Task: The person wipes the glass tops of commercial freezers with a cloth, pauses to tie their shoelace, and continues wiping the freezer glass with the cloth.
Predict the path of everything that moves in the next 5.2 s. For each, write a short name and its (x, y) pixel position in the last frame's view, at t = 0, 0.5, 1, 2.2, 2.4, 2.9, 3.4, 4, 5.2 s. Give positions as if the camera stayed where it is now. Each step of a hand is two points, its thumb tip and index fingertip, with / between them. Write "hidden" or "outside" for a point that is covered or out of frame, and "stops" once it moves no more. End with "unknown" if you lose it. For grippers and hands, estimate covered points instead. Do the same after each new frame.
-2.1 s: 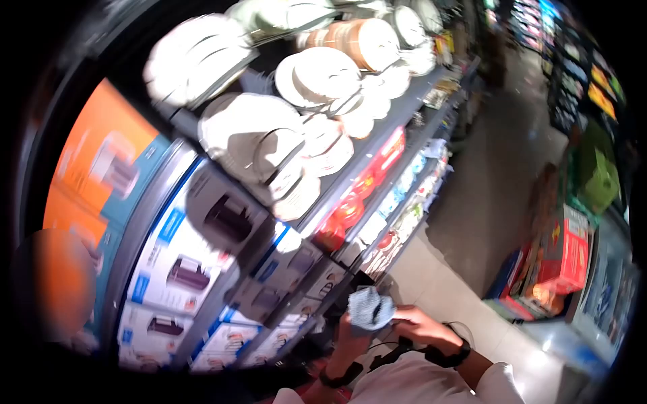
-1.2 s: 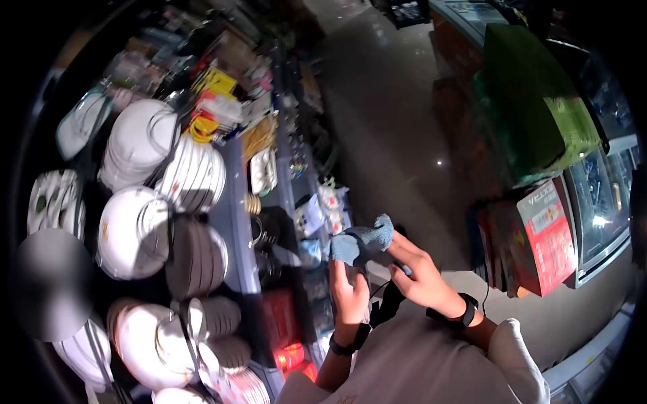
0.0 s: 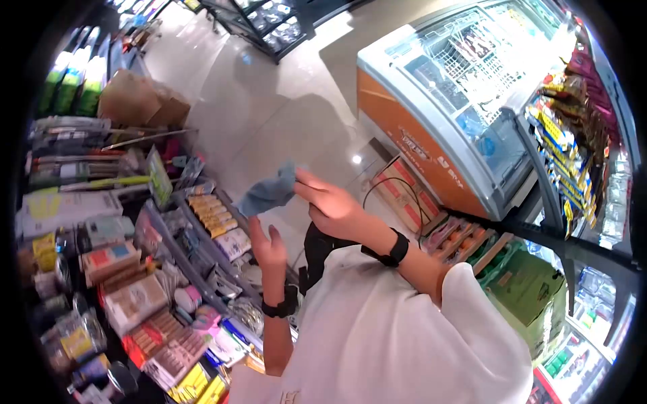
blue cleaning cloth: (269, 193) (330, 53) (407, 54) (444, 30) (442, 26) (449, 26) (461, 11) (479, 6) (508, 19)
left hand: (269, 229)/(253, 210) (310, 68)/(316, 54) (390, 61)/(403, 52) (433, 29)/(445, 28) (425, 22)/(439, 24) (432, 23)/(444, 25) (450, 8)/(459, 10) (470, 3)/(477, 4) (513, 19)/(516, 22)
right hand: (318, 202)/(293, 188) (350, 68)/(350, 62) (407, 64)/(418, 62) (429, 29)/(439, 33) (422, 25)/(433, 26) (430, 19)/(440, 21) (444, 2)/(455, 7) outside/(475, 4) (501, 14)/(510, 21)

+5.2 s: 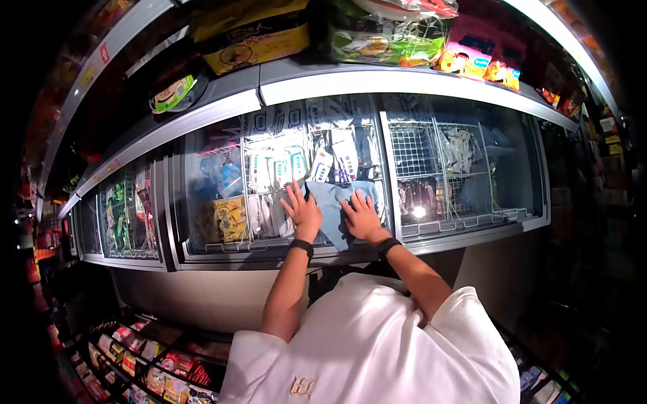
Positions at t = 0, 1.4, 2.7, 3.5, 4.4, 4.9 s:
blue cleaning cloth: (337, 207) (328, 208) (331, 194) (328, 205) (340, 216) (343, 201)
left hand: (315, 205)/(310, 198) (304, 218)/(303, 199) (314, 202)/(312, 193) (311, 214)/(306, 204) (318, 231)/(311, 220) (338, 220)/(327, 198)
right hand: (347, 220)/(342, 201) (343, 224)/(341, 205) (342, 215)/(340, 195) (342, 222)/(337, 207) (361, 222)/(350, 205) (364, 211)/(351, 193)

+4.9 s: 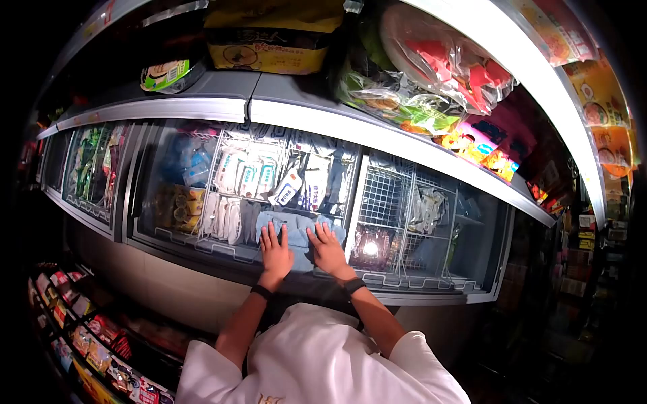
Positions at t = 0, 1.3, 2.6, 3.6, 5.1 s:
blue cleaning cloth: (298, 232) (282, 208) (275, 210) (180, 259) (84, 212)
left hand: (287, 249)/(283, 225) (262, 216)/(257, 198) (268, 238)/(259, 211) (182, 277)/(167, 268) (85, 222)/(82, 220)
right hand: (316, 248)/(308, 228) (293, 222)/(304, 203) (280, 232)/(287, 218) (196, 274)/(193, 261) (87, 219)/(88, 206)

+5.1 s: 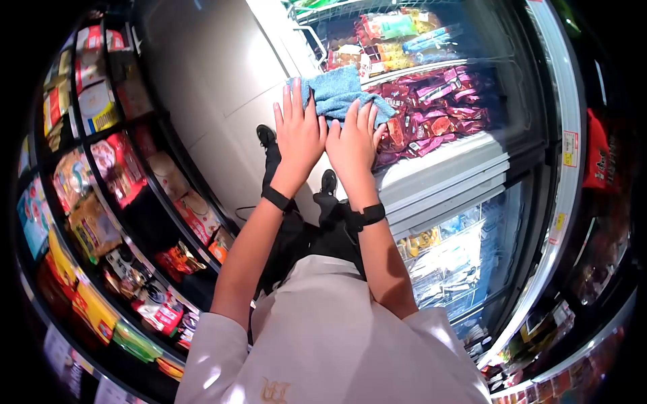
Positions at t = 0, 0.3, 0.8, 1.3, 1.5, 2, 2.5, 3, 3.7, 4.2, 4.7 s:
blue cleaning cloth: (339, 98) (339, 58) outside outside outside outside outside outside outside outside outside
left hand: (322, 117)/(310, 95) (322, 73)/(316, 53) outside outside outside outside outside outside outside outside outside
right hand: (335, 122)/(359, 102) (335, 88)/(359, 70) (286, 10)/outside outside outside outside outside outside outside outside outside

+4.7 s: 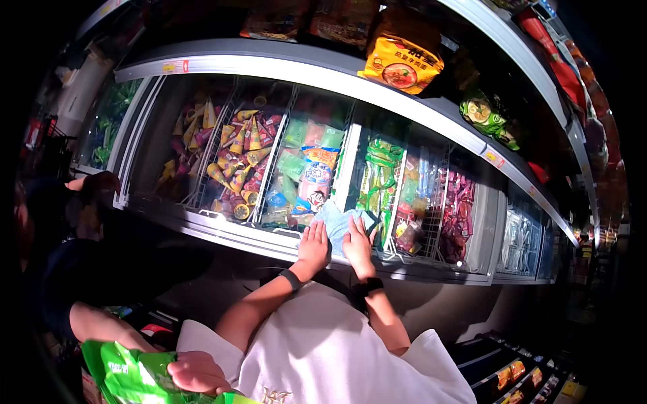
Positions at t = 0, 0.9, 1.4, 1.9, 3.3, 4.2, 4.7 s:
blue cleaning cloth: (339, 222) (341, 223) (354, 225) (355, 217) (348, 219) (361, 215) (370, 212)
left hand: (323, 245)/(321, 224) (322, 241)/(323, 220) (335, 249)/(341, 230) (337, 236)/(342, 218) (336, 240)/(339, 222) (340, 230)/(348, 209) (358, 227)/(361, 205)
right hand: (346, 235)/(351, 217) (347, 233)/(353, 215) (360, 238)/(367, 220) (358, 230)/(368, 213) (349, 241)/(356, 222) (365, 230)/(373, 214) (374, 230)/(382, 216)

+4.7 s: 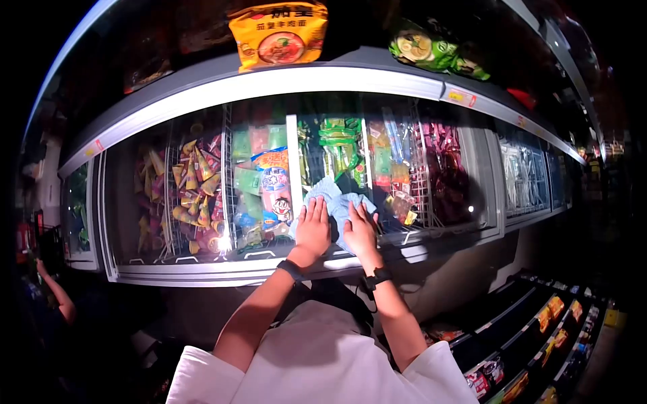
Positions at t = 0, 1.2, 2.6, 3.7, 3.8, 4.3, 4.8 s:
blue cleaning cloth: (335, 206) (337, 195) (257, 240) (249, 228) (250, 230) (252, 218) (249, 227)
left hand: (326, 226)/(322, 202) (325, 208)/(317, 185) (251, 253)/(250, 238) (236, 241)/(230, 223) (236, 242)/(230, 222) (236, 225)/(232, 204) (237, 239)/(231, 215)
right hand: (346, 223)/(351, 204) (347, 210)/(346, 192) (270, 259)/(265, 241) (257, 235)/(262, 214) (260, 239)/(262, 218) (263, 226)/(269, 206) (262, 245)/(268, 224)

